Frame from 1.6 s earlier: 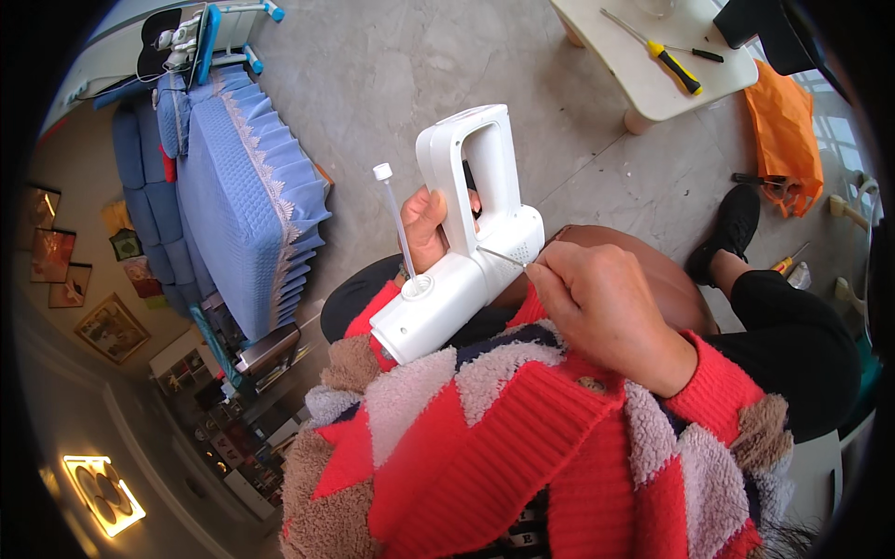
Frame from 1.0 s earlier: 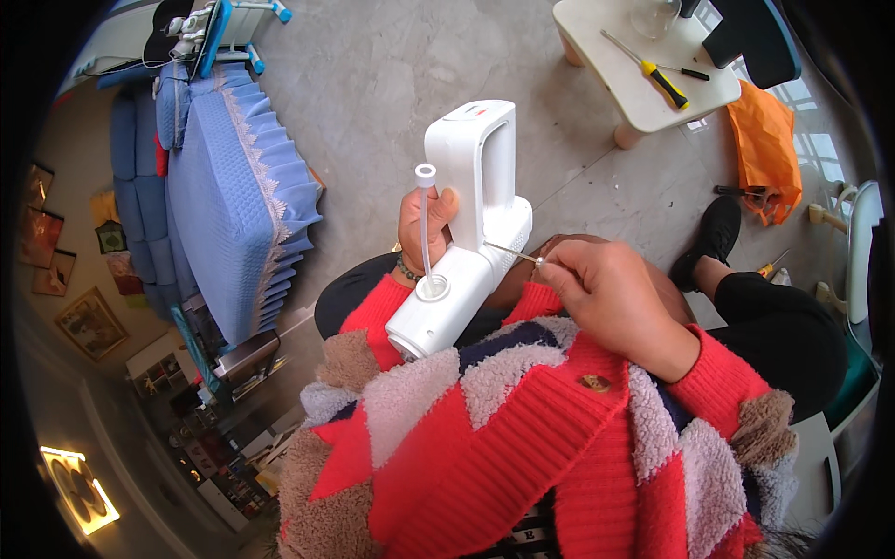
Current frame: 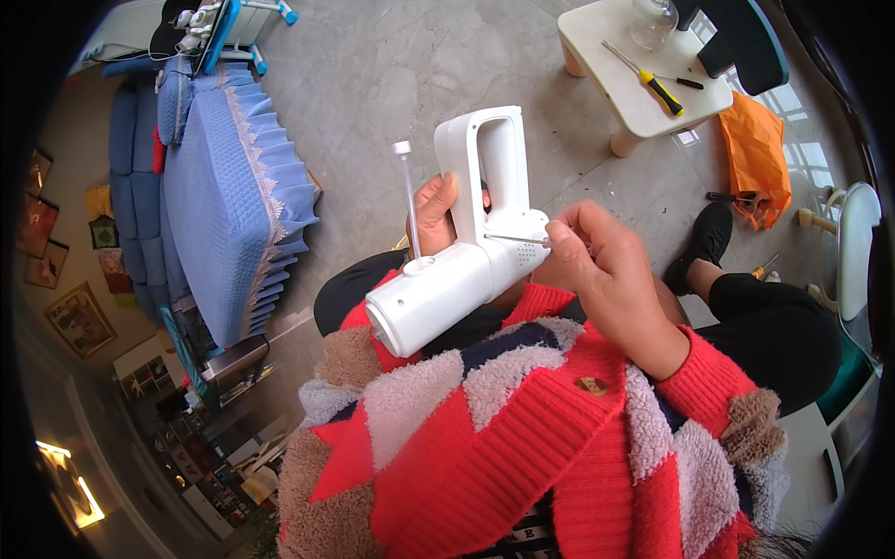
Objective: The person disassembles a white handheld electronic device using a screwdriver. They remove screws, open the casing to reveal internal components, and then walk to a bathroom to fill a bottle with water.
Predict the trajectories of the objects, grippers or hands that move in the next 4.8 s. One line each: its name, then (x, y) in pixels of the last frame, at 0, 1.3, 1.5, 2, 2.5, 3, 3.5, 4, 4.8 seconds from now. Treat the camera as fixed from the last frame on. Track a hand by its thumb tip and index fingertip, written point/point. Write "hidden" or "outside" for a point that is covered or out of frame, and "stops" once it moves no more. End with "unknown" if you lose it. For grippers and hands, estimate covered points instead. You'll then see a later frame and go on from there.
white handheld sprayer: (464, 266) (466, 255) (467, 254) (470, 258) (473, 260) (488, 261) (499, 255) (491, 261) (481, 265)
clear-handled screwdriver: (543, 243) (540, 225) (539, 223) (526, 235) (535, 241) (553, 244) (571, 238) (573, 251) (575, 251)
left hand: (440, 176)/(475, 194) (439, 173)/(468, 198) (442, 174)/(470, 199) (442, 176)/(478, 195) (445, 172)/(480, 193) (471, 171)/(507, 175) (479, 168)/(516, 172) (469, 168)/(509, 170) (454, 174)/(486, 203)
right hand: (549, 233)/(557, 234) (558, 240)/(576, 234) (554, 240)/(576, 236) (535, 255)/(569, 251) (539, 243)/(578, 252) (567, 243)/(588, 242) (585, 230)/(584, 218) (572, 242)/(579, 212) (579, 240)/(582, 238)

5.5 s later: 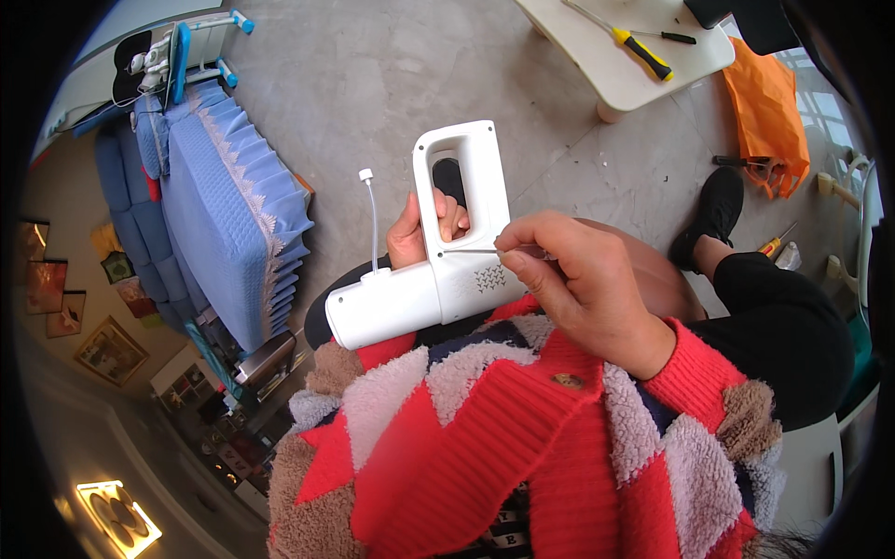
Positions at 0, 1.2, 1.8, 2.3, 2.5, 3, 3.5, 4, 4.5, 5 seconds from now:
white handheld sprayer: (438, 277) (444, 276) (448, 274) (465, 270) (451, 279) (453, 283) (453, 275) (452, 274) stops
clear-handled screwdriver: (492, 252) (499, 257) (526, 245) (544, 261) (531, 258) (529, 260) (527, 263) (514, 269) (524, 264) (516, 275)
left hand: (403, 190)/(436, 215) (408, 196)/(449, 209) (408, 188)/(448, 190) (428, 185)/(462, 184) (416, 189)/(449, 189) (404, 191)/(451, 192) (407, 186)/(454, 186) (408, 185)/(457, 182) (414, 183)/(459, 178) (401, 182)/(448, 195)
right hand: (511, 260)/(516, 249) (505, 268)/(538, 268) (541, 244)/(557, 260) (551, 249)/(574, 260) (544, 256)/(570, 257) (540, 255)/(568, 251) (550, 253)/(555, 238) (535, 257)/(548, 226) (528, 240)/(539, 214) (527, 255)/(536, 229)

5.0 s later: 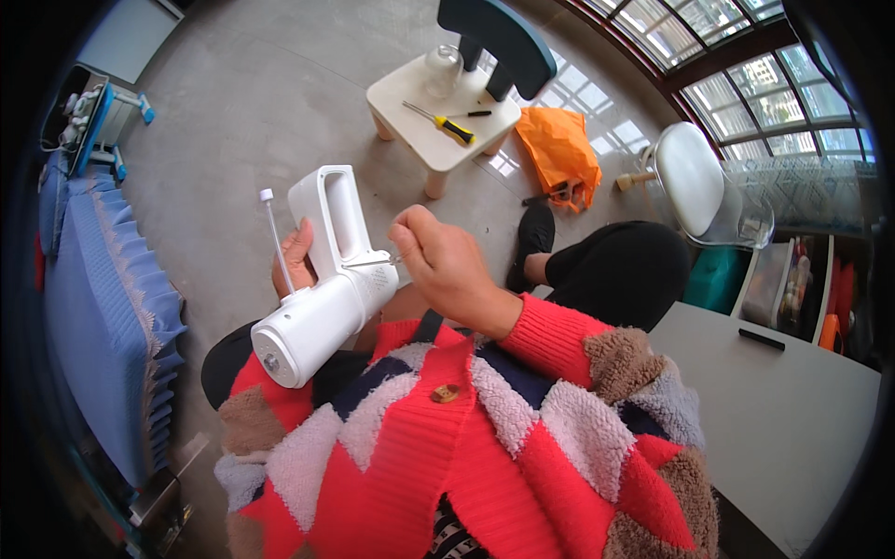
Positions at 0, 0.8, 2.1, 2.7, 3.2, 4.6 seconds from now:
clear-handled screwdriver: (390, 260) (396, 263) (382, 270) (412, 248) (394, 249) (386, 259)
left hand: (300, 219)/(331, 231) (309, 218)/(333, 229) (306, 222)/(332, 223) (287, 232)/(318, 247) (293, 236)/(320, 253) (303, 232)/(333, 245)
right hand: (395, 243)/(398, 223) (396, 245)/(415, 251) (383, 275)/(391, 264) (421, 236)/(416, 242) (404, 253)/(404, 246) (395, 262)/(406, 258)

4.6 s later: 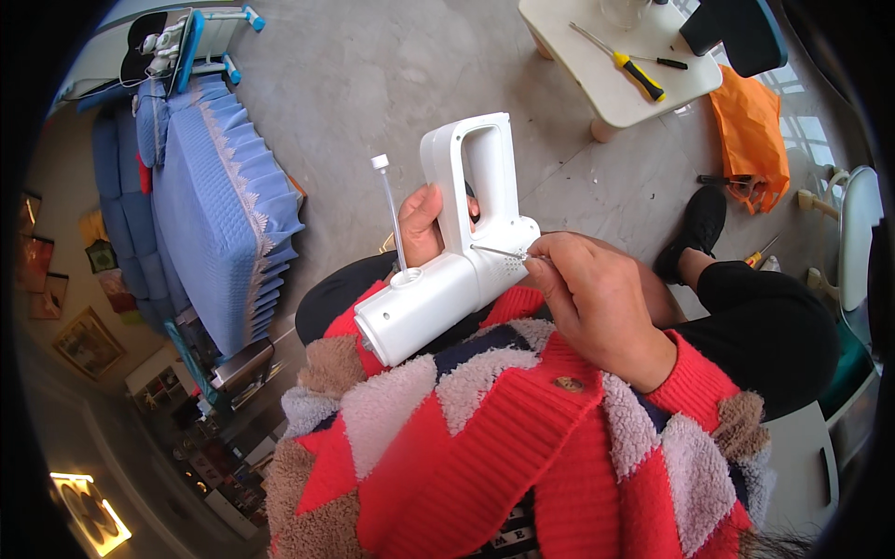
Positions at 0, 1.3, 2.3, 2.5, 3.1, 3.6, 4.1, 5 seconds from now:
white handheld sprayer: (453, 271) (470, 283) (470, 290) (469, 285) (469, 283) (468, 286) (465, 284) (447, 272)
clear-handled screwdriver: (522, 257) (563, 274) (567, 271) (560, 272) (564, 272) (563, 271) (559, 270) (555, 265)
left hand: (424, 185)/(462, 203) (449, 190)/(482, 187) (459, 198)/(492, 202) (456, 192)/(488, 201) (457, 189)/(490, 193) (455, 191)/(491, 197) (454, 191)/(490, 196) (418, 177)/(456, 198)
right hand: (533, 266)/(548, 262) (587, 250)/(594, 300) (590, 262)/(597, 290) (579, 272)/(586, 278) (574, 261)/(577, 246) (570, 259)/(580, 230) (561, 261)/(565, 234) (556, 270)/(566, 261)

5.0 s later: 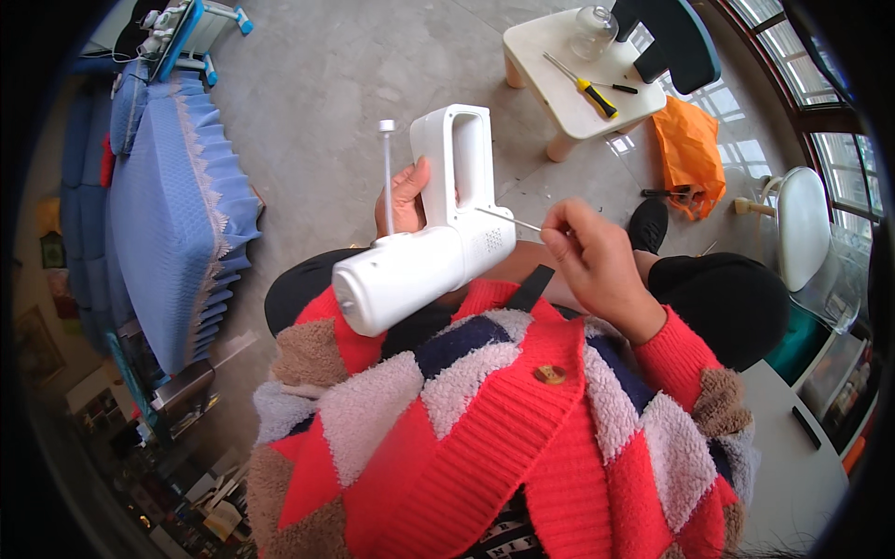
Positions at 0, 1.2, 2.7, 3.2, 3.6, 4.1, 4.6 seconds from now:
white handheld sprayer: (436, 246) (423, 251) (441, 212) (476, 234) (461, 219) (448, 211) (425, 197)
clear-handled screwdriver: (540, 231) (519, 227) (540, 170) (522, 169) (509, 169) (495, 167) (516, 168)
left hand: (419, 157)/(449, 179) (400, 168)/(429, 195) (440, 132)/(447, 148) (500, 168)/(473, 167) (475, 162)/(470, 159) (454, 151)/(456, 149) (415, 135)/(418, 146)
right hand: (541, 235)/(548, 228) (530, 235)/(521, 241) (537, 173)/(526, 185) (507, 170)/(492, 177) (508, 172)/(494, 178) (496, 167)/(480, 171) (515, 164)/(506, 168)

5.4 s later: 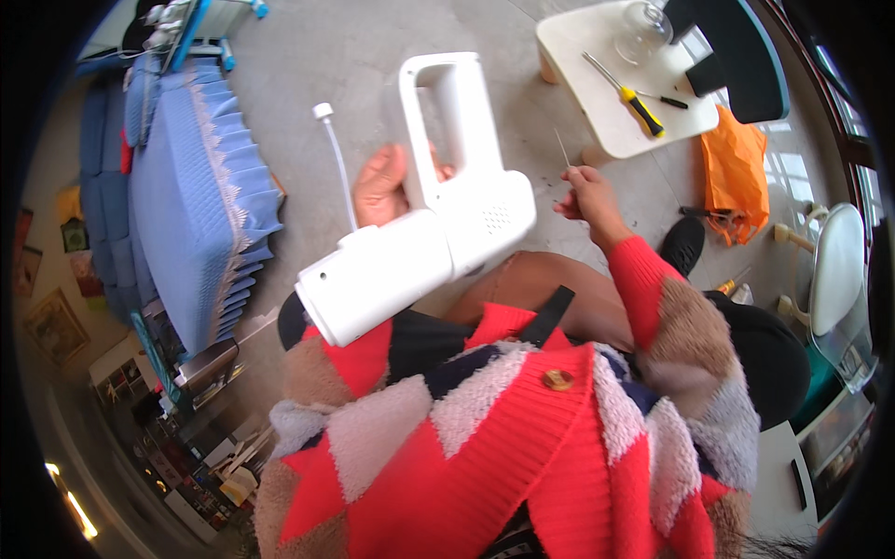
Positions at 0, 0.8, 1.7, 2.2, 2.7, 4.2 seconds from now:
white handheld sprayer: (431, 235) (471, 290) (454, 294) (482, 290) (480, 275) (382, 255)
clear-handled screwdriver: (569, 166) (539, 244) (534, 225) (556, 226) (577, 237) hidden
white casing half: hidden (508, 285) (507, 306) (530, 285) (539, 266) (650, 258)
left hand: (389, 146)/(431, 146) (467, 220)/(490, 219) (474, 203)/(491, 217) (484, 203)/(506, 206) (466, 195)/(496, 186) (302, 194)/(331, 181)
right hand: (571, 169)/(562, 179) (515, 250)/(523, 259) (506, 239)/(507, 235) (526, 236)/(541, 240) (544, 239)/(549, 218) (699, 211)/(671, 200)

